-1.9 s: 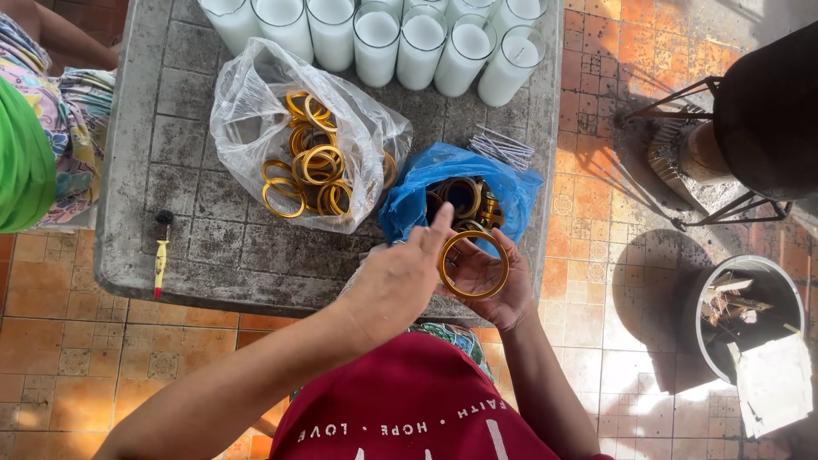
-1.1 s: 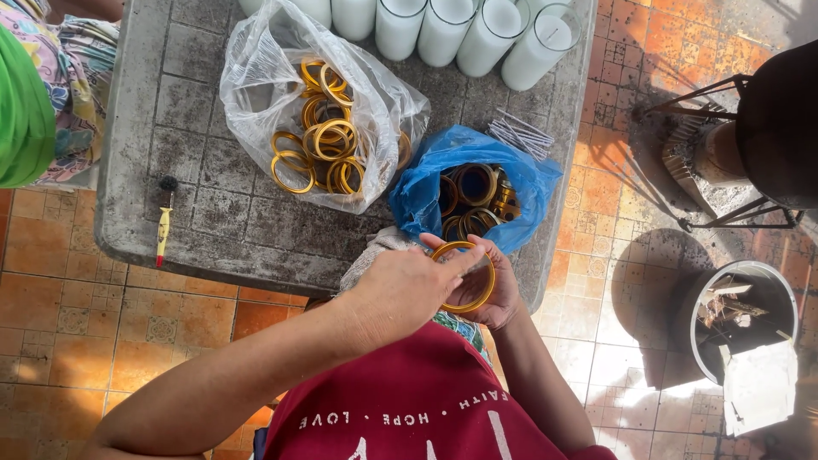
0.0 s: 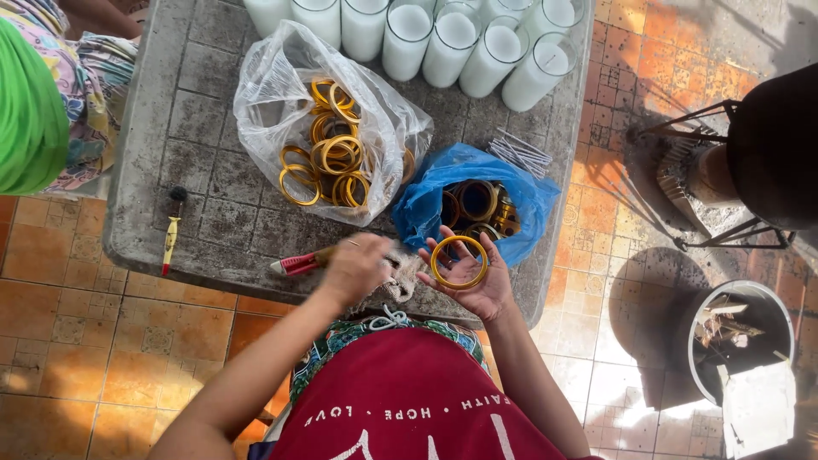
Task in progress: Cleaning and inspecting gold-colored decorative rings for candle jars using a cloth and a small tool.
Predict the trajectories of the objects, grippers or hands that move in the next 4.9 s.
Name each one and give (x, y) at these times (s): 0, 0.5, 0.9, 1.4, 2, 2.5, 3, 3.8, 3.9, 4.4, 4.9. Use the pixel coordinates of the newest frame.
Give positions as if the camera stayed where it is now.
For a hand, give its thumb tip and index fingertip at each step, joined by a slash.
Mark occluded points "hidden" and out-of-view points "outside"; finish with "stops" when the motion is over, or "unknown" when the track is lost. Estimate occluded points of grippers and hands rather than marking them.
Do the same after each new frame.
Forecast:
gold ring: (459, 262) (410, 200) (371, 151) hidden hidden hidden hidden hidden hidden hidden hidden
gold ring: hidden hidden hidden hidden (503, 241) (517, 244) (530, 248) (329, 139) (285, 127) stops
grey cleaning cloth: (400, 272) (438, 272) (375, 289) (392, 288) (479, 226) (486, 230) (479, 247) (400, 300) (392, 295) (402, 282) (401, 283)
left hand: (389, 266)/(391, 246) (437, 312)/(446, 291) (372, 308)/(379, 285) (390, 308)/(401, 284) (478, 251)/(465, 187) (504, 293)/(541, 259) (474, 294)/(514, 293) (395, 318)/(411, 298) (386, 317)/(403, 294) (402, 305)/(411, 281) (393, 300)/(405, 279)
right hand: (484, 233)/(442, 228) (460, 238)/(445, 228) (422, 144)/(420, 133) (461, 200)/(468, 199) (498, 242)/(503, 239) (493, 271)/(501, 264) (522, 260)/(523, 251) (379, 164)/(404, 132) (423, 165)/(428, 146) (445, 232)/(447, 213) (459, 219)/(466, 217)

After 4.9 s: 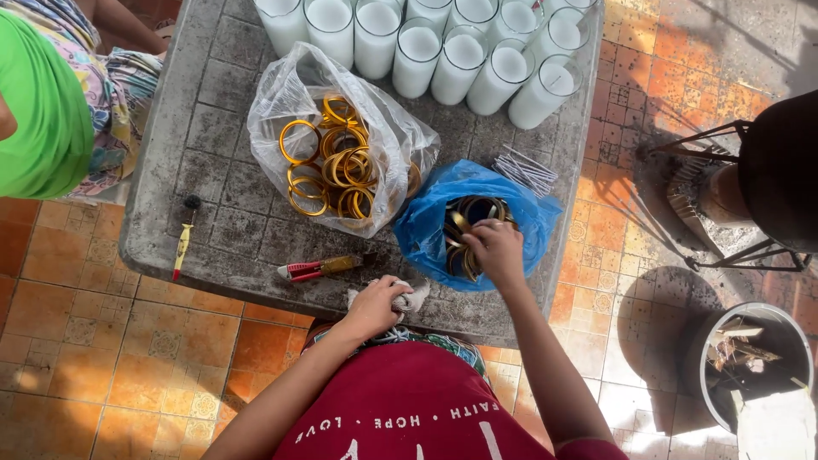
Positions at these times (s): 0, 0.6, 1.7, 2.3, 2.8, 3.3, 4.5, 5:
gold ring: (463, 230) hidden (480, 259) (451, 277) (439, 303) (479, 289) (441, 292) (448, 270)
grey cleaning cloth: (405, 298) (478, 242) (446, 255) (447, 223) (432, 279) (406, 266) (431, 269) (431, 269)
left hand: (397, 314)/(409, 294) (489, 287)/(508, 266) (457, 261)/(441, 211) (457, 261)/(458, 225) (436, 276)/(435, 254) (395, 255)/(400, 243) (425, 272)/(439, 260) (359, 277)/(357, 248)
right hand: (464, 236)/(471, 234) (504, 256)/(501, 238) (488, 277)/(481, 268) (477, 278)/(465, 269) (468, 289)/(456, 283) (464, 283)/(456, 275) (459, 261)/(425, 279) (453, 280)/(444, 255)

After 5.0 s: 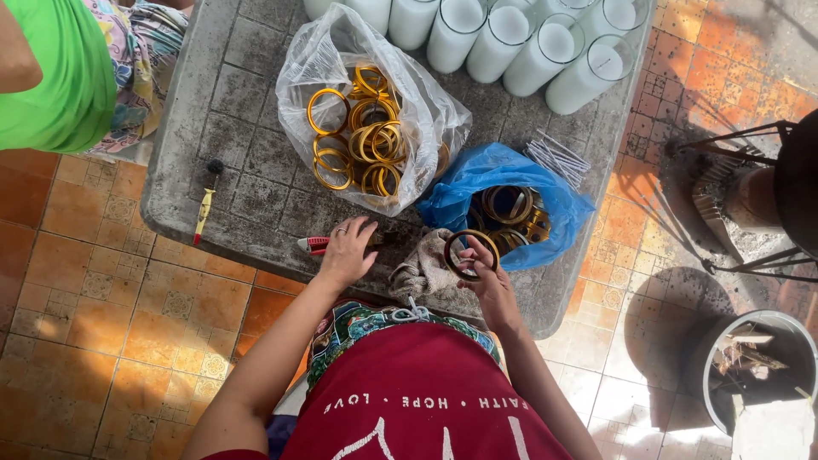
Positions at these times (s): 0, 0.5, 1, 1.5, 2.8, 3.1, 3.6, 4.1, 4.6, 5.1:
gold ring: (472, 254) (481, 263) (495, 284) (507, 286) stops
red and yellow utility knife: (327, 244) (434, 264) (488, 261) (405, 293) (396, 289) stops
left hand: (376, 254)/(376, 225) (474, 245)/(458, 224) (497, 280)/(500, 259) (497, 287)/(485, 288) (506, 287)/(475, 287) (512, 291)/(480, 302) (510, 300)/(481, 296) (513, 287)/(479, 298) (506, 281)/(475, 291) (505, 289)/(477, 288)
right hand: (476, 264)/(469, 238) (483, 268)/(484, 236) (464, 312)/(483, 249) (496, 283)/(506, 246) (496, 281)/(502, 249) stops

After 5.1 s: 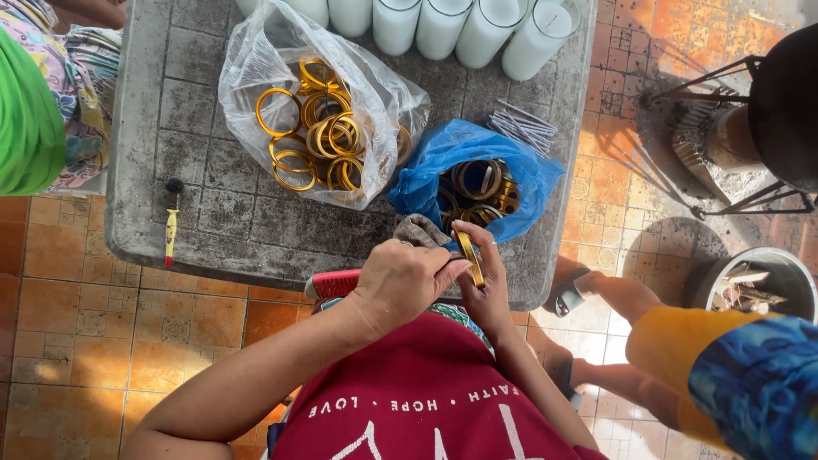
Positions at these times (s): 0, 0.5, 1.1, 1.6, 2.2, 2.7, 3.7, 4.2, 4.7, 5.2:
gold ring: (469, 258) (469, 263) (465, 263) (455, 268) (465, 263) (462, 265) (459, 266) (472, 254) (480, 249) (466, 251)
grey cleaning cloth: (418, 231) (418, 231) (418, 231) (418, 231) (418, 231) (418, 231) (418, 231) (412, 233) (402, 278) (397, 261)
red and yellow utility knife: (351, 281) (345, 273) (352, 281) (367, 247) (343, 294) (341, 295) (311, 252) (320, 215) stops
left hand: (466, 264)/(441, 267) (459, 246)/(433, 256) (470, 273)/(439, 278) (445, 244)/(440, 235) (461, 262)/(438, 269) (458, 266)/(433, 272) (372, 223)/(357, 231) (417, 254)/(414, 232) (421, 279)/(423, 248) (401, 255)/(393, 213)
right hand: (460, 255)/(461, 224) (462, 259)/(461, 224) (454, 261)/(455, 227) (439, 321)/(456, 221) (442, 277)/(454, 225) (438, 279)/(450, 225) (424, 288)/(457, 222) (483, 222)/(467, 237) (497, 213)/(483, 239) (483, 217)/(468, 240)

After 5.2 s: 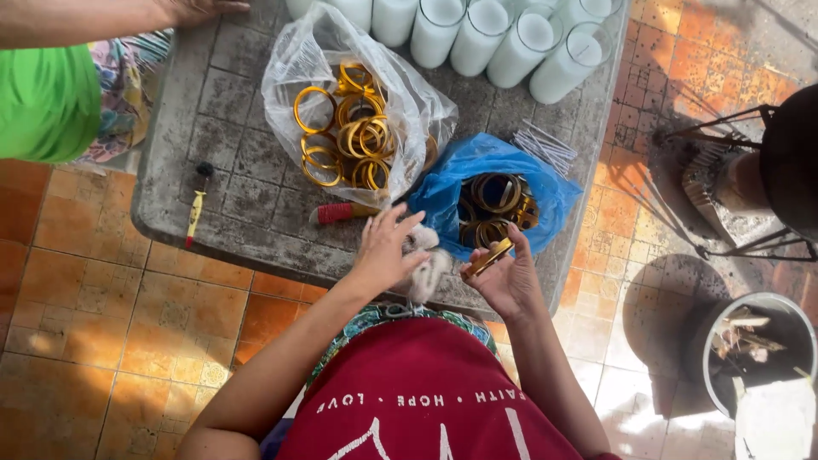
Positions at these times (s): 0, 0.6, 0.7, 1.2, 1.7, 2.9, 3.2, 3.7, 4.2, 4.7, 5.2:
gold ring: (489, 258) (464, 234) (460, 232) (465, 233) (497, 267) (332, 142) stops
gold ring: hidden hidden hidden hidden hidden hidden (499, 213) (499, 238) (503, 222) (499, 227) (482, 245)
grey cleaning cloth: (426, 259) (411, 265) (411, 265) (402, 255) (462, 231) (400, 275) (406, 246) (416, 215) (452, 228) (424, 249) (474, 244)
left hand: (426, 255)/(422, 214) (447, 232)/(439, 211) (444, 232)/(434, 213) (397, 267)/(396, 264) (453, 230)/(456, 206) (395, 284)/(402, 267) (404, 225)/(401, 209) (417, 191)/(431, 171) (455, 232)/(475, 203) (418, 257)/(425, 243) (450, 239)/(466, 215)
right hand: (511, 225)/(493, 247) (502, 237)/(483, 232) (499, 240)/(477, 230) (491, 248)/(481, 232) (482, 257)/(487, 245) (462, 222)/(461, 217) (522, 219)/(514, 213) (500, 262)/(500, 251) (524, 242)/(518, 236) (516, 251)/(512, 245) (487, 270)/(487, 253)

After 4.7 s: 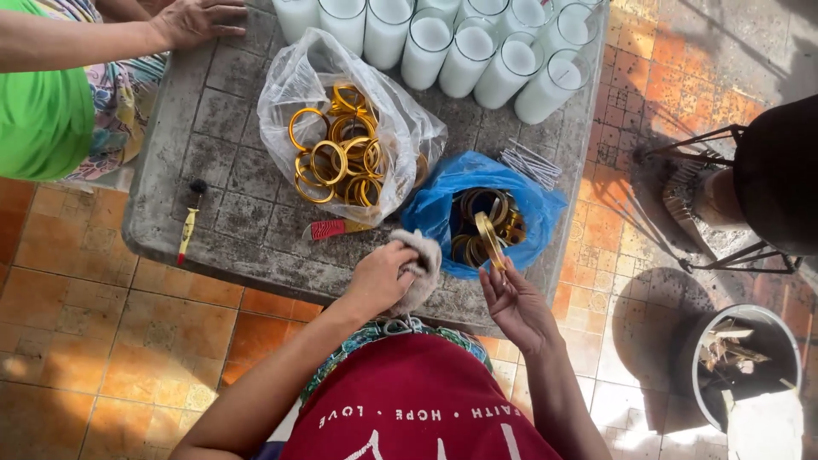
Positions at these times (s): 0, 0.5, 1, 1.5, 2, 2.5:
gold ring: (489, 243) (474, 261) (455, 283) (352, 156) (347, 188) (347, 188)
grey cleaning cloth: (417, 266) (465, 260) (430, 258) (390, 287) (391, 283) (422, 243)
left hand: (412, 274)/(418, 259) (442, 255)/(457, 232) (413, 261)/(421, 239) (385, 285)/(386, 275) (382, 282)/(383, 273) (427, 243)/(424, 230)
right hand: (506, 266)/(503, 260) (479, 285)/(478, 268) (461, 295)/(455, 295) (417, 167)/(450, 123) (449, 232)/(443, 226) (540, 240)/(535, 233)

